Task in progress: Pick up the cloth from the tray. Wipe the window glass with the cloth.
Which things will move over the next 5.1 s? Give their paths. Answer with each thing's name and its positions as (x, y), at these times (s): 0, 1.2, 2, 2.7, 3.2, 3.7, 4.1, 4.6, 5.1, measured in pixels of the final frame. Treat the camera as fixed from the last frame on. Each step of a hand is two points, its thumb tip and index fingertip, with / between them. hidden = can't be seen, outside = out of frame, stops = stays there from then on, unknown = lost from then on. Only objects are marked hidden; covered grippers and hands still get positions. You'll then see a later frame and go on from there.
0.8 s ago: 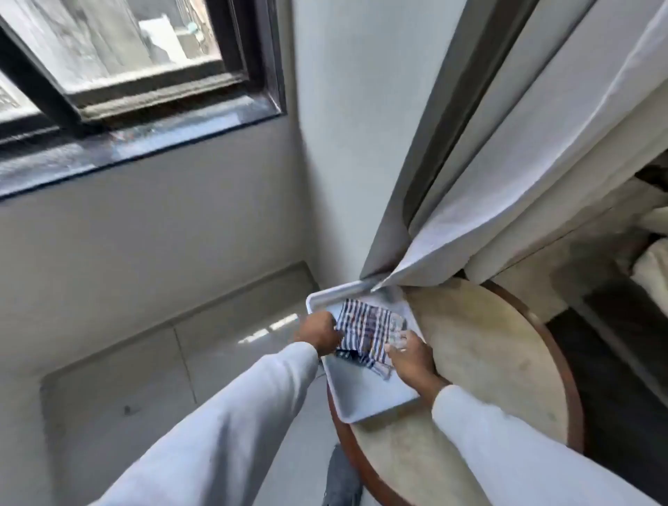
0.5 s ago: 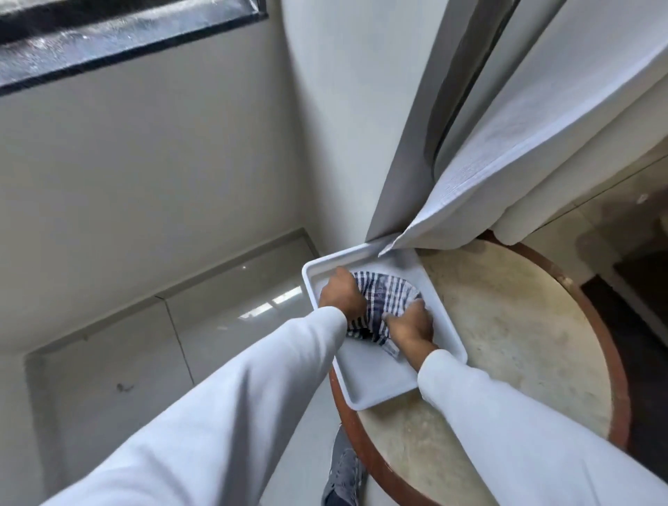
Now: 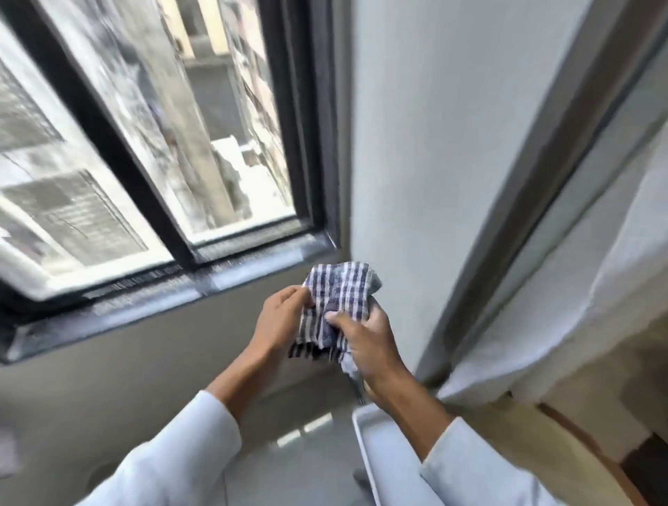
blue and white checked cloth: (336, 308) outside outside outside outside outside outside outside outside
right hand: (328, 319)/(328, 303) outside outside (3, 31)/outside outside outside outside outside outside

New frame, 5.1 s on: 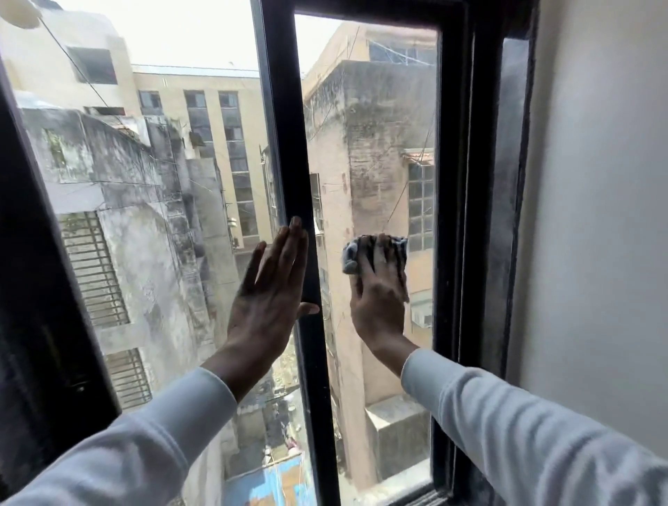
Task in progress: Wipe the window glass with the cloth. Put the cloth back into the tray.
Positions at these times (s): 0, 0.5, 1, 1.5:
blue and white checked cloth: (376, 259) (369, 298) outside outside
left hand: (318, 301)/(300, 230) (296, 303)/(300, 238) outside outside
right hand: (355, 266)/(365, 234) (384, 314)/(350, 295) outside outside

